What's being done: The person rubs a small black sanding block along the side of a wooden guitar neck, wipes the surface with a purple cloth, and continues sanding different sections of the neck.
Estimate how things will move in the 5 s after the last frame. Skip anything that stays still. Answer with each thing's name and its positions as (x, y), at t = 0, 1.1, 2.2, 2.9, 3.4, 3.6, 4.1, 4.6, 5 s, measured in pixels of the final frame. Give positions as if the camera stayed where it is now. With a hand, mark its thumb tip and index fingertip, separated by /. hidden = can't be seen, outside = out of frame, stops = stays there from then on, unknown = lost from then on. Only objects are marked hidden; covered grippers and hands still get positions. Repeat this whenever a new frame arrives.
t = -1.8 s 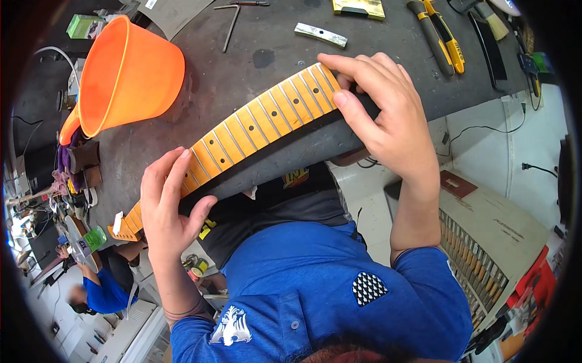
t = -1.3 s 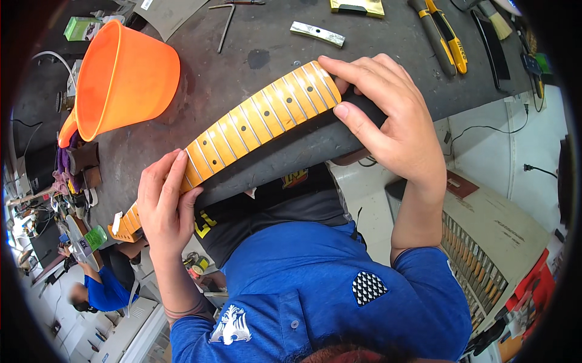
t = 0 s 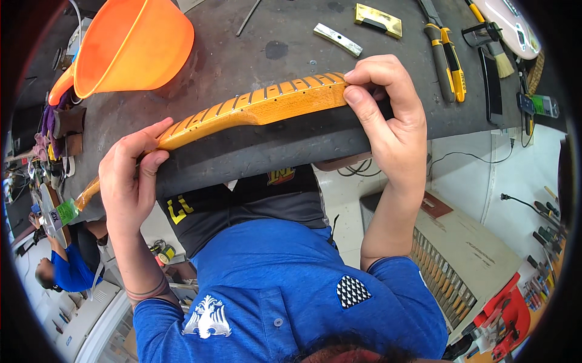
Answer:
wooden guitar neck: (223, 115) (211, 121) (211, 120) (206, 122) (198, 137) (201, 148) (186, 166) (169, 154) (175, 139)
left hand: (160, 149)/(151, 144) (164, 148)/(153, 144) (169, 149)/(154, 144) (170, 147)/(153, 141) (181, 165)/(165, 154) (189, 179)/(168, 161) (149, 196)/(127, 172) (124, 190)/(109, 170) (115, 183)/(106, 167)
right hand: (345, 89)/(354, 80) (360, 89)/(360, 80) (361, 87)/(361, 80) (361, 92)/(366, 76) (307, 134)/(292, 118) (310, 142)/(311, 140) (308, 148)/(310, 113) (302, 124)/(319, 77) (303, 100)/(330, 67)

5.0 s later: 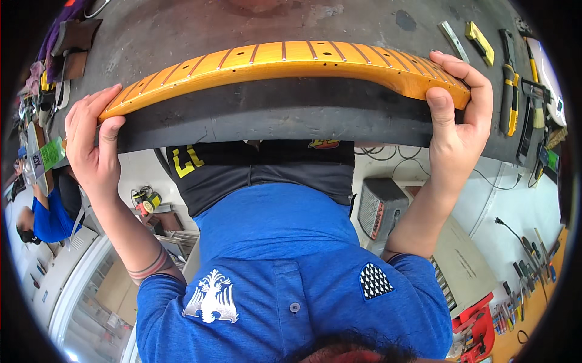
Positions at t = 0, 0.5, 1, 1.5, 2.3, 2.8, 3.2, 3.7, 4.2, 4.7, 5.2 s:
wooden guitar neck: (255, 64) (244, 65) (243, 64) (233, 66) (207, 72) (201, 74) (197, 76) (207, 96) (229, 84) (205, 119) (187, 117)
left hand: (125, 113)/(114, 91) (125, 112)/(113, 95) (125, 113)/(102, 111) (126, 111)/(96, 117) (130, 111)/(95, 103) (131, 115)/(91, 112) (134, 111)/(94, 102) (155, 130)/(136, 99) (111, 116)/(92, 84) unknown
right hand: (424, 83)/(447, 65) (427, 81)/(450, 63) (430, 81)/(452, 63) (431, 81)/(449, 64) (438, 80)/(451, 64) (434, 79)/(449, 65) (433, 80)/(447, 67) (407, 106)/(438, 88) (401, 107)/(437, 83) (417, 151)/(451, 145) (273, 128)/(242, 109)

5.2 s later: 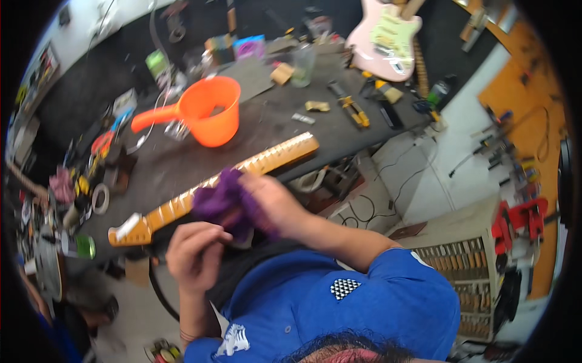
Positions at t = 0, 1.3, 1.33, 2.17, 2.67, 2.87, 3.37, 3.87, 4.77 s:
wooden guitar neck: (214, 186) (206, 197) stops
purple cloth: (229, 201) (306, 138) (302, 140) (330, 141) (241, 285) (281, 238) (299, 232) (294, 225) (295, 226)
left hand: (218, 239)/(211, 224) (154, 238)/(137, 224) (154, 238)/(137, 224) (154, 237)/(138, 223) (208, 261)/(194, 240) (267, 241)/(280, 217) (272, 242)/(286, 224) (279, 242)/(289, 228) (284, 245)/(286, 233)
right hand: (244, 176)/(232, 182) (309, 157)/(294, 143) (302, 160)/(287, 147) (334, 143)/(328, 136) (202, 270)/(176, 267) (191, 346)/(179, 342) (187, 359)/(176, 353) (186, 351)/(176, 343) (191, 344)/(177, 337)

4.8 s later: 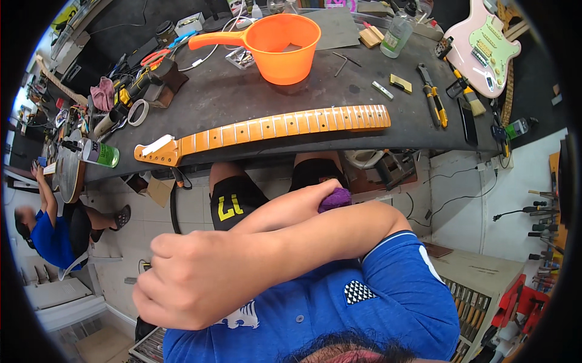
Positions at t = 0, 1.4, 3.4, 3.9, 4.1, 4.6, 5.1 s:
purple cloth: (336, 199) (141, 79) (141, 79) (141, 79) (141, 79) (141, 79) hidden
small black sanding pad: hidden hidden hidden hidden hidden (210, 190) (268, 205)
left hand: (316, 218)/(324, 204) (112, 75)/(101, 70) unknown
right hand: (170, 293)/(157, 282) (293, 202)/(290, 197) (312, 227)/(309, 224) (313, 222)/(312, 217) (314, 219)/(311, 215) (301, 203)/(299, 200) (273, 182)/(276, 183)

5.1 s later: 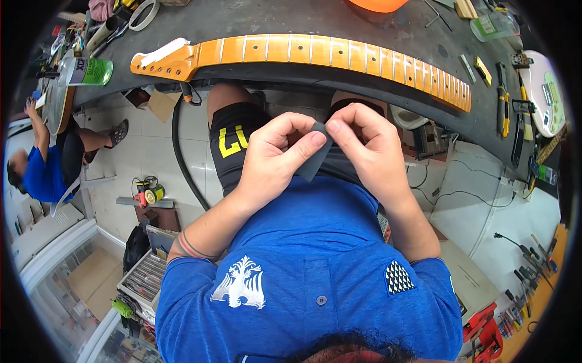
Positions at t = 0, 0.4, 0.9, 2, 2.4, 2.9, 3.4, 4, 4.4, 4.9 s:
small black sanding pad: (315, 154) (331, 130) (328, 132) (322, 148) (314, 142) (313, 138) (305, 127) (293, 126) (277, 50) (262, 44)
left hand: (319, 135)/(320, 129) (332, 131)/(335, 126) (336, 131)/(336, 131) (327, 158)/(319, 155) (320, 147)/(318, 149) (312, 141)/(316, 140) (300, 139)/(299, 139) (281, 133)/(276, 126) (239, 83)/(224, 73) (234, 73)/(219, 62)
right hand: (329, 126)/(330, 127) (344, 121)/(345, 127) (344, 129)/(349, 132) (334, 145)/(336, 148) (330, 140)/(333, 143) (327, 133)/(330, 142) (311, 128)/(314, 130) (289, 135)/(297, 120) (292, 58)/(276, 44) (287, 49)/(261, 42)

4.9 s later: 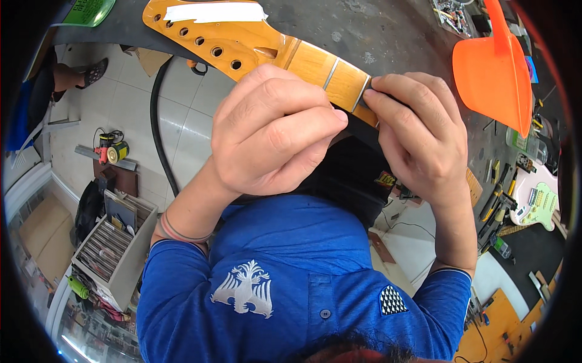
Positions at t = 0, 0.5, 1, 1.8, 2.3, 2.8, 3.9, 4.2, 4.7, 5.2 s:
wooden guitar neck: (362, 95) (362, 95) (364, 108) (361, 97) stops
small black sanding pad: (369, 89) (368, 91) (370, 98) (369, 91) (370, 90) (371, 90) (368, 98) (362, 115) (369, 95) (371, 89)
left hand: (326, 115)/(341, 115) (333, 77)/(358, 68) (328, 111)/(359, 76) (328, 109)/(352, 78) (334, 105)/(358, 76) (336, 105)/(357, 75) (336, 105)/(356, 75) (336, 104)/(357, 76) (336, 103)/(356, 77) (348, 101)/(357, 77)
right hand: (389, 112)/(377, 94) (389, 117)/(375, 97) (392, 126)/(379, 98) (391, 119)/(377, 98) (394, 119)/(377, 96) (395, 112)/(379, 88) (390, 134)/(374, 115) (389, 132)/(375, 116) (389, 127)/(376, 106) (393, 118)/(377, 94)

